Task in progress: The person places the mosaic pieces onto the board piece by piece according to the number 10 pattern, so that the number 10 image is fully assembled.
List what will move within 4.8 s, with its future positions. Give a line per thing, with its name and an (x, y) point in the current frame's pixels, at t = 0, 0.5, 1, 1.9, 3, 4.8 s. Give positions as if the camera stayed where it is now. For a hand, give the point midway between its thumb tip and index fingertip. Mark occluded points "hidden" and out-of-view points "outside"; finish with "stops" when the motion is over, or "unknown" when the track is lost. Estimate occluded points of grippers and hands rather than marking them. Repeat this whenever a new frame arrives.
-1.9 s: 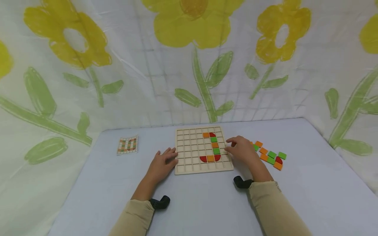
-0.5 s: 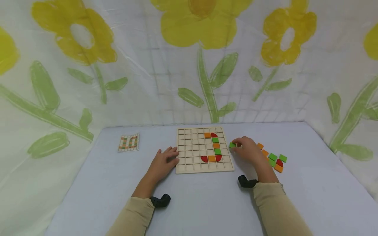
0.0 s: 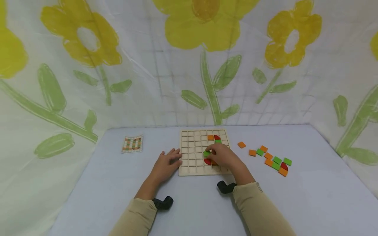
orange square tile: (242, 145) (242, 145) (242, 145) (241, 144) (236, 144) (206, 149)
right hand: (204, 155) (204, 155) (214, 148) (239, 145) (234, 144) (203, 148)

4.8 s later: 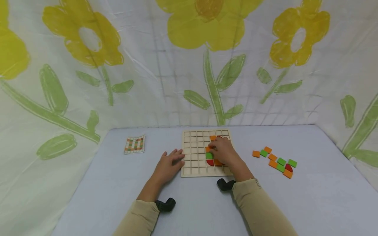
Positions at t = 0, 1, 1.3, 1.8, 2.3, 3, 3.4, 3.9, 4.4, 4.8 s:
green square tile: (264, 153) (264, 153) (264, 153) (264, 154) (262, 152) (251, 145) (245, 143) (213, 142) (207, 144) (207, 143)
right hand: (206, 149) (223, 144) (244, 149) (260, 156) (257, 155) (249, 146) (243, 144) (210, 142) (204, 143) (215, 141)

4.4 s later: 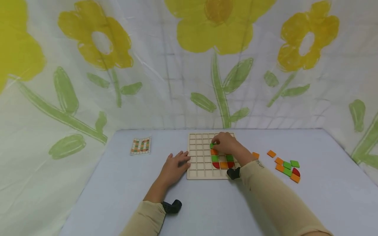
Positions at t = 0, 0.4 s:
right hand: (210, 146) (221, 144)

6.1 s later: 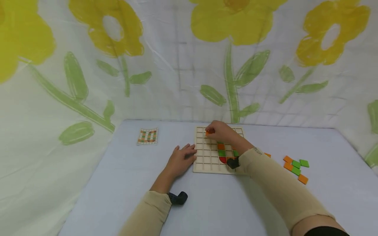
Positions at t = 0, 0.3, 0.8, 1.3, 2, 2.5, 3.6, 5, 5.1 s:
orange square tile: (209, 134) (201, 134) stops
green square tile: (304, 163) (304, 163) (304, 163) (304, 163) (304, 163) hidden (304, 163) (211, 132) (209, 133)
right hand: (204, 134) (196, 134) (195, 135) (195, 134) (203, 130) (241, 134) (299, 164) (206, 134) (203, 134)

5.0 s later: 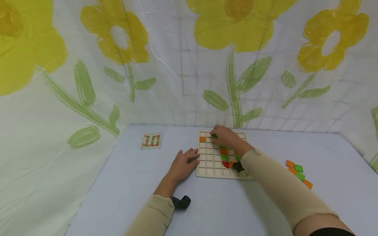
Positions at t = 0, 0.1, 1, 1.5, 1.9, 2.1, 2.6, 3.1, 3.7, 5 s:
orange square tile: (270, 160) (270, 160) (270, 160) (270, 160) (270, 160) (270, 160) (269, 158) (270, 159) (253, 146) (209, 145)
right hand: (208, 138) (206, 138) (206, 138) (235, 137) (260, 151) (263, 158) (264, 161) (267, 162) (250, 149) (209, 145)

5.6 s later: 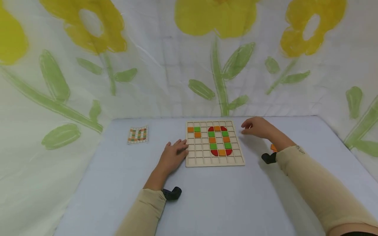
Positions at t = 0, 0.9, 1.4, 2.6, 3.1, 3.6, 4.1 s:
green square tile: (282, 151) (281, 150) (278, 145) (203, 135) (198, 140) stops
right hand: (239, 130) (278, 150) (276, 147) (201, 136) (195, 141) (196, 142) (210, 138)

